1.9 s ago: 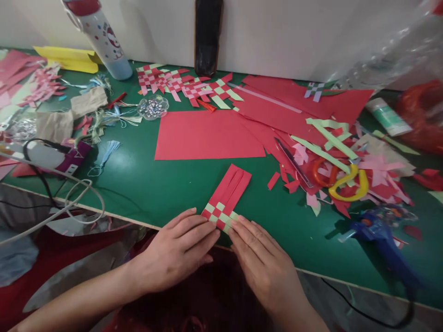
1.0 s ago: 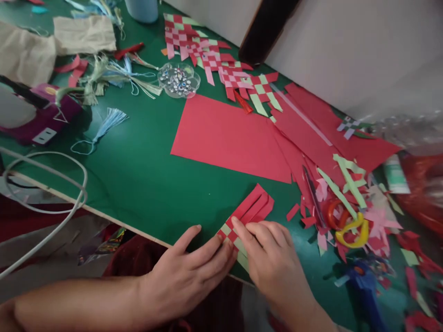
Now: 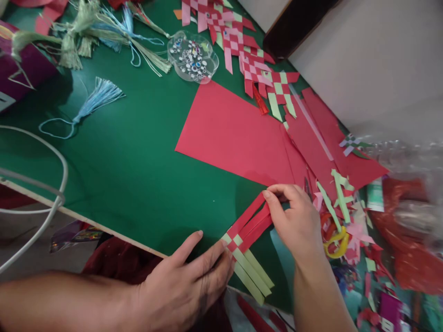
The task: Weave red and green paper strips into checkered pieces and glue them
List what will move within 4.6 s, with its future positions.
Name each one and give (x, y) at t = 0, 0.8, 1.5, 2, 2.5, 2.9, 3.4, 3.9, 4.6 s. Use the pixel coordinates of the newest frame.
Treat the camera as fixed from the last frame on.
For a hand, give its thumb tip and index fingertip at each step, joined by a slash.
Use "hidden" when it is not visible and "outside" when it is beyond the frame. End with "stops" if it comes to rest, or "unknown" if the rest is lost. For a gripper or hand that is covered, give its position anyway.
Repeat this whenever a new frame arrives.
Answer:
red and green woven paper piece with long loose strips: (236, 243) (238, 245) (244, 251) (241, 250) (252, 259) (238, 254) (240, 254) (238, 250) (238, 247)
blue hot glue gun: (345, 279) (345, 279) (345, 279) (345, 279) (345, 279) (345, 279) (338, 296) (326, 299) (300, 306)
left hand: (216, 288)/(234, 267) (210, 282)/(231, 266) (215, 297)/(238, 262) (229, 304)/(246, 264) (229, 310)/(240, 260) (226, 304)/(232, 264) (228, 300)/(230, 262) (220, 291)/(231, 261) (222, 292)/(235, 260)
right hand: (268, 191)/(267, 192) (247, 288)/(244, 270) (255, 297)/(252, 280) (274, 237)/(276, 224) (266, 296)/(273, 308) outside (335, 300)/(343, 290) unknown

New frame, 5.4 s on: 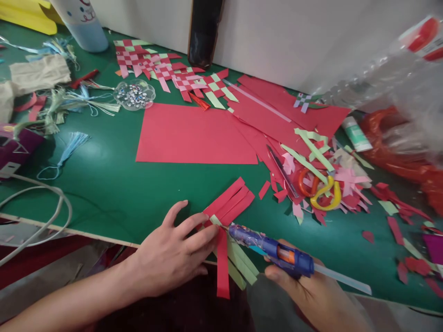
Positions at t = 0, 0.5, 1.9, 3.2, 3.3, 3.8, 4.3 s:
blue hot glue gun: (273, 250) (274, 249) hidden (273, 246) (273, 246) (273, 244) (284, 240)

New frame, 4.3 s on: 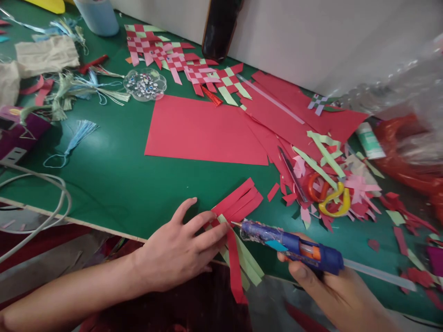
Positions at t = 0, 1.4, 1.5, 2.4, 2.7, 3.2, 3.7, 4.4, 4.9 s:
blue hot glue gun: (293, 245) (280, 253) (280, 256) (282, 255) (322, 256) (353, 274) (357, 276) (354, 279) (357, 285)
left hand: (217, 265)/(222, 240) (214, 254)/(220, 247) stops
right hand: (283, 257)/(277, 253) (275, 266)/(286, 269) (275, 268)/(280, 265) (270, 260)/(272, 265) (322, 261)/(292, 274) (364, 297)/(312, 258) outside/(325, 270) outside/(324, 268) unknown

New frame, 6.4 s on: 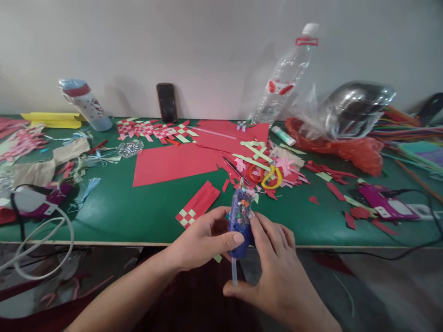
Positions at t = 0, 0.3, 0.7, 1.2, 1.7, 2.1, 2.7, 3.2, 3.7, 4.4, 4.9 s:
blue hot glue gun: (240, 224) (246, 215) (261, 220) (260, 220) (261, 226) (258, 225) (258, 225) (259, 233) (319, 236) (268, 234) (253, 234)
left hand: (245, 236)/(245, 217) (253, 217)/(246, 204) (257, 212)/(258, 209) (255, 213)/(258, 211) (255, 220)/(259, 215) (252, 219)/(256, 211) (252, 221)/(256, 211) (262, 227)/(258, 222) (273, 244)/(256, 251) (271, 244)/(264, 240) (266, 236)/(264, 238)
right hand: (222, 286)/(249, 215) (260, 255)/(263, 245) (278, 261)/(278, 263) (274, 257)/(274, 259) (277, 268)/(272, 275) (271, 264)/(263, 267) (268, 263)/(261, 267) (288, 260)/(284, 238) (315, 253)/(302, 250) (273, 256)/(266, 242) (295, 254)/(294, 252)

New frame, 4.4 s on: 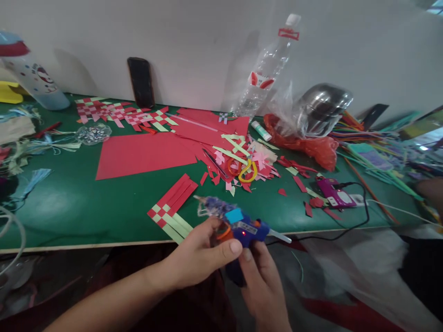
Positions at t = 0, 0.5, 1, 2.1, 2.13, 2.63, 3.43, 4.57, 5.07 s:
blue hot glue gun: (239, 226) (225, 227) (227, 231) (228, 223) (228, 223) (227, 223) (229, 224) hidden (270, 201)
left hand: (240, 237)/(235, 232) (235, 230)/(234, 231) (239, 236)/(242, 242) (243, 237)/(239, 228) (243, 237)/(239, 229) (243, 236)/(236, 228) (246, 237)/(241, 231) (131, 211)/(133, 220) (152, 233)/(160, 221)
right hand: (242, 246)/(237, 233) (262, 243)/(261, 241) (263, 246)/(262, 245) (264, 234)/(255, 230) (266, 235)/(255, 231) (265, 233)/(256, 250) (231, 250)/(224, 236) unknown

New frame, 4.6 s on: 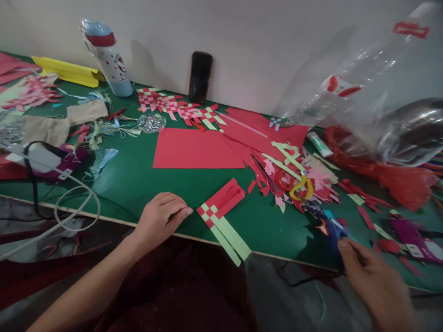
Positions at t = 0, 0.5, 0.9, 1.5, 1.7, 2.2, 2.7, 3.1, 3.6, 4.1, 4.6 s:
red and green woven paper piece with long loose strips: (216, 215) (216, 215) (217, 214) (217, 214) (217, 214) (217, 215) (216, 214) (216, 215) (215, 215) (214, 214) (201, 209)
left hand: (190, 208)/(186, 216) (204, 234)/(212, 224) (206, 244)/(214, 223) (209, 242)/(214, 222) (209, 242)/(213, 223) (208, 241)/(214, 221) (201, 251)/(211, 230) (200, 253)/(211, 228) (211, 263)/(217, 223) (210, 264)/(219, 221) (193, 257)/(206, 215)

